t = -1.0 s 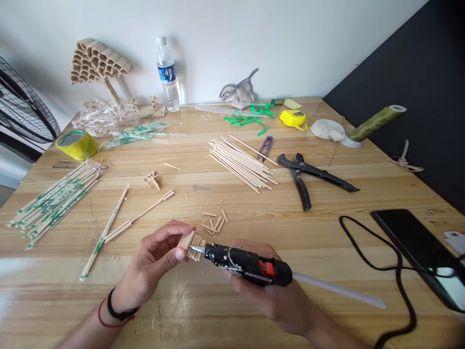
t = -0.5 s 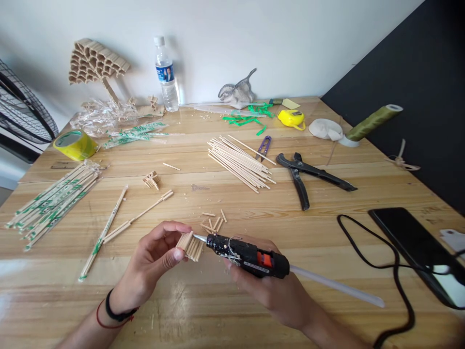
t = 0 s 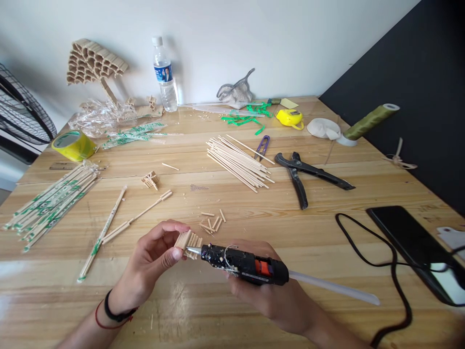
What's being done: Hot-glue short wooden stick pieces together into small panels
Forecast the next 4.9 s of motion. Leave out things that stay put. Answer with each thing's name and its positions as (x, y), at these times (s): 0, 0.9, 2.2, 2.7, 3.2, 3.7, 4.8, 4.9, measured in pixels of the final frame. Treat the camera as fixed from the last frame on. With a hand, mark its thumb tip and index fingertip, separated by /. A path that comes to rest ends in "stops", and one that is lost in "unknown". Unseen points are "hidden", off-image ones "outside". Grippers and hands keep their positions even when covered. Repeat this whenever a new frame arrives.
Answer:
black hot glue gun: (243, 265) (208, 250) (228, 247) (250, 227) (246, 247) (240, 259) stops
glued wooden stick assembly: (188, 243) (121, 213) (194, 279) (192, 272) (192, 245) (193, 250) (192, 253) (192, 254)
small flat wooden stick panel: hidden (187, 252) (204, 244) (219, 226) (208, 245) (205, 251) stops
left hand: (180, 249)/(187, 230) (123, 209)/(134, 203) (198, 291)/(208, 263) (194, 280)/(198, 252) (193, 255)/(196, 233) (195, 262)/(201, 241) (198, 263)/(202, 243) (199, 264)/(203, 245)
right hand: (230, 267)/(243, 286) (192, 263)/(206, 261) (210, 256)/(208, 244) (220, 234)/(221, 220) (210, 257)/(215, 237) (206, 265)/(211, 243) stops

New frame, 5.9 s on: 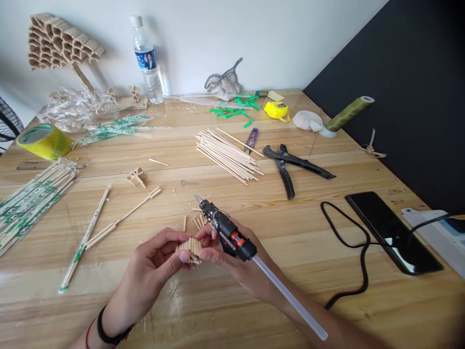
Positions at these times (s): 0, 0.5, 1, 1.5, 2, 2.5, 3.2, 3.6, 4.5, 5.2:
black hot glue gun: (227, 232) (226, 241) (226, 244) (229, 233) (228, 232) (229, 228) (230, 235) (225, 234) (225, 234) (230, 234)
glued wooden stick assembly: (186, 251) (185, 253) (188, 256) (187, 251) (187, 252) (178, 245) (192, 252) (200, 260) (198, 254) (199, 253)
left hand: (191, 250)/(194, 240) (193, 258)/(194, 243) (196, 262)/(198, 249) (192, 249)/(191, 243) (193, 251)/(191, 245) (177, 246)/(179, 238) (194, 268)/(187, 254) (194, 261)/(194, 248) (187, 258)/(193, 260) (184, 258)/(188, 259)
right hand: (196, 254)/(202, 239) (197, 264)/(198, 240) (201, 267)/(202, 245) (196, 262)/(202, 240) (197, 256)/(202, 241) (204, 239)/(211, 237) (198, 259)/(199, 241) (205, 256)/(208, 247) (200, 260)/(206, 248) (204, 256)/(208, 245)

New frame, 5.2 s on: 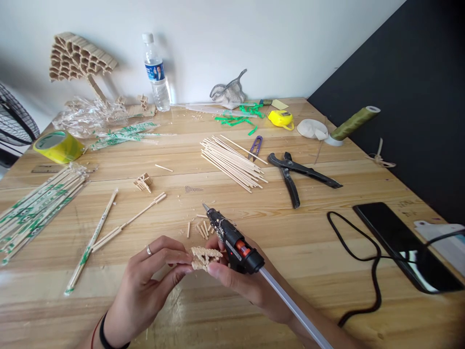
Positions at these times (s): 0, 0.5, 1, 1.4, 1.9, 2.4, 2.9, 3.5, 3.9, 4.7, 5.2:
black hot glue gun: (234, 241) (236, 240) (237, 242) (236, 260) (233, 262) (235, 260) (227, 271) (239, 254) (238, 258) (244, 250) (239, 251)
glued wooden stick assembly: (203, 260) (202, 253) (190, 255) (191, 261) (193, 265) (194, 269) (196, 271) (198, 272) (200, 279) (192, 268) (194, 270)
left hand: (188, 264)/(192, 266) (197, 267)/(194, 251) (193, 262)/(193, 249) (194, 267)/(196, 256) (194, 274)/(197, 263) (197, 279)/(201, 266) (199, 280)/(204, 266) (201, 282)/(206, 272) (202, 291)/(208, 282) (193, 276)/(198, 261) (195, 280)/(199, 259)
right hand: (208, 263)/(212, 252) (207, 264)/(210, 244) (203, 261)/(206, 239) (205, 263)/(206, 253) (206, 262)/(211, 261) (205, 266)/(210, 259) (209, 276)/(208, 266) (209, 261)/(214, 258) (210, 261)/(218, 264) (217, 252)/(226, 258) (210, 259)/(218, 259)

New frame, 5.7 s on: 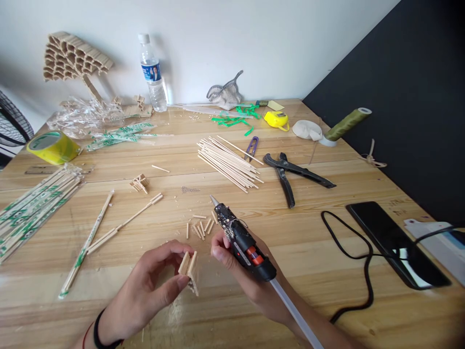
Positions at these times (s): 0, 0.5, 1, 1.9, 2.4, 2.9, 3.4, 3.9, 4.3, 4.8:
black hot glue gun: (243, 242) (239, 242) (236, 246) (250, 235) (235, 243) (232, 247) (243, 238) (234, 249) (226, 256) (224, 261)
left hand: (188, 272)/(194, 256) (186, 270)/(197, 247) (186, 277)/(196, 253) (187, 264)/(198, 246) (185, 264)/(197, 244) (188, 271)/(200, 248) (189, 262)/(198, 248) (195, 271)/(194, 242) (200, 280)/(193, 246) (200, 276)/(200, 262)
right hand: (215, 245)/(224, 253) (205, 253)/(220, 251) (203, 261)/(217, 258) (219, 239)/(228, 244) (206, 256)/(217, 253) (204, 264)/(216, 261) (214, 246)/(224, 250) (203, 262)/(205, 254) (201, 268)/(205, 262) (203, 273)/(206, 269)

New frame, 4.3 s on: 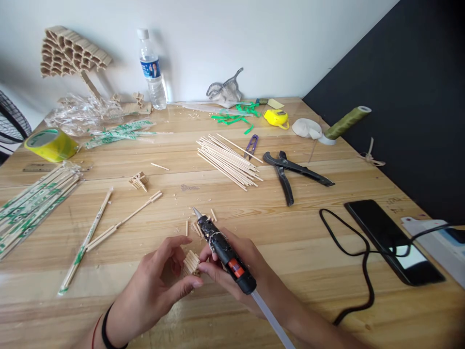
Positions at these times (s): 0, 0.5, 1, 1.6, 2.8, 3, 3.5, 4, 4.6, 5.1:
black hot glue gun: (225, 253) (223, 257) (242, 235) (230, 246) (224, 255) stops
left hand: (199, 276)/(192, 243) (199, 273)/(199, 259) (196, 270)/(194, 246) (198, 273)/(198, 252) (194, 273)/(196, 257) stops
right hand: (200, 265)/(204, 258) (202, 269)/(205, 265) (214, 241)/(226, 245) (198, 270)/(198, 246) (196, 281)/(198, 252) (196, 277)/(198, 252) (197, 275)/(198, 250) (195, 277)/(199, 252) (199, 266)/(205, 258) (202, 260)/(209, 259)

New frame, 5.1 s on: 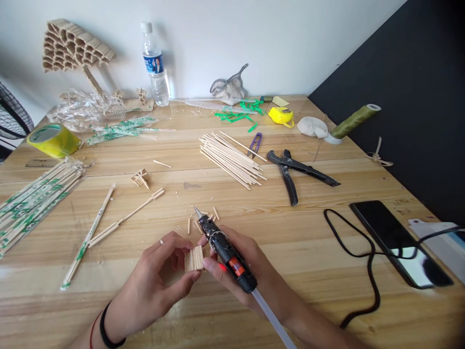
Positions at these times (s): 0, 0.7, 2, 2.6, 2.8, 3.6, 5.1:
black hot glue gun: (226, 253) (223, 253) (216, 256) (215, 257) (224, 248) (223, 253) (220, 256)
glued wooden stick assembly: (193, 259) (195, 263) (196, 269) (195, 268) (196, 266) (193, 256) (193, 258)
left hand: (198, 268)/(196, 257) (200, 273)/(200, 263) (201, 277)/(202, 268) (201, 276)/(201, 269) (201, 274)/(203, 264) (196, 263)/(195, 255) (197, 265)/(197, 256)
right hand: (205, 259)/(212, 257) (205, 255)/(205, 257) (203, 261)/(212, 266) (205, 263)/(207, 266) (206, 252)/(211, 257) (203, 261)/(204, 250) (200, 264)/(215, 265)

